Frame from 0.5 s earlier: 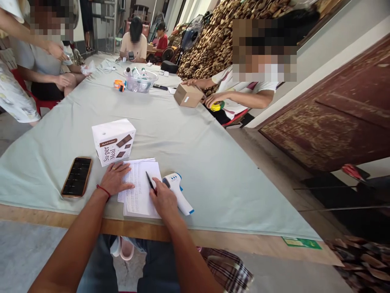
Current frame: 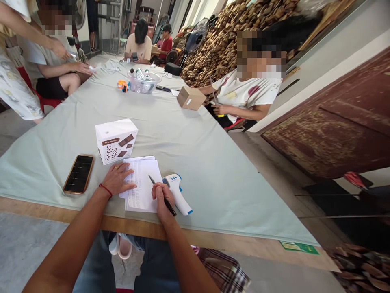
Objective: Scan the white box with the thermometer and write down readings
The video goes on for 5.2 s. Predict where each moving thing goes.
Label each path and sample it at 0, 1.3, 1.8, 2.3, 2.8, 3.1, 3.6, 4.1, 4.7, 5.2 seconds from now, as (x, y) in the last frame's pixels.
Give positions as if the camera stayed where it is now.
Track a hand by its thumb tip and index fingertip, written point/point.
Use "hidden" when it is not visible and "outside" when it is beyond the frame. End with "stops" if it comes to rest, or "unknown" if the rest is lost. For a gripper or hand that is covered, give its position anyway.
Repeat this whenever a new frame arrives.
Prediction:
white and blue infrared thermometer: (177, 191) (177, 191) (177, 191) (177, 191) (177, 191) (177, 191) (177, 191) (177, 191) (172, 185) (167, 178)
black pen: (162, 196) (161, 194) (161, 193) (160, 193) (161, 193) (161, 193) (161, 193) (161, 197) (135, 202) (135, 202)
right hand: (156, 187)/(152, 184) (146, 192)/(145, 193) (146, 192)/(146, 192) (146, 192)/(146, 192) (147, 191)/(146, 192) (147, 192)/(147, 193) (148, 191)/(147, 193) (158, 186)/(151, 178) (168, 190)/(175, 184) (162, 187)/(163, 180)

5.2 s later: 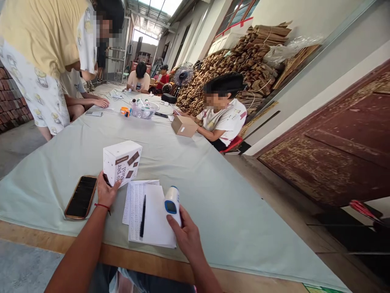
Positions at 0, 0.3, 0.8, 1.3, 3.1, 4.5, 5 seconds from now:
white Super Meal box: (122, 163) (134, 173) (132, 172) (132, 172) (121, 162) stops
white and blue infrared thermometer: (173, 204) (143, 201) (143, 200) (143, 200) (180, 210) (184, 221) (184, 221)
black pen: (143, 216) (143, 216) (143, 216) (143, 216) (143, 216) (168, 226) (165, 221)
left hand: (120, 180)/(108, 170) (122, 183)/(118, 176) (125, 183)/(120, 176) (124, 183)/(119, 176) (115, 183)/(108, 175) (133, 215)/(136, 202) (135, 216)/(137, 201)
right hand: (168, 214)/(169, 206) (140, 206)/(141, 215) (138, 200)/(138, 209) (137, 199)/(137, 209) (176, 217)/(179, 209) (162, 214)/(155, 209) (148, 214)/(148, 214)

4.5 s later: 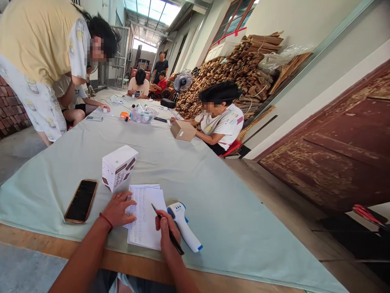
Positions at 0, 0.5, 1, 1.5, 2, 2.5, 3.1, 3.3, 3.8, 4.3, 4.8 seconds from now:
black pen: (168, 230) (164, 225) (163, 221) (169, 227) (175, 233) (170, 230) stops
left hand: (133, 219)/(136, 205) (135, 219)/(136, 204) (135, 219)/(136, 204) (135, 219)/(137, 204) (137, 223)/(138, 204) (140, 228)/(139, 206) stops
right hand: (161, 218)/(155, 213) (148, 218)/(148, 218) (145, 219)/(146, 219) (152, 223)/(153, 225) (158, 222)/(156, 221) (152, 225)/(152, 228) stops

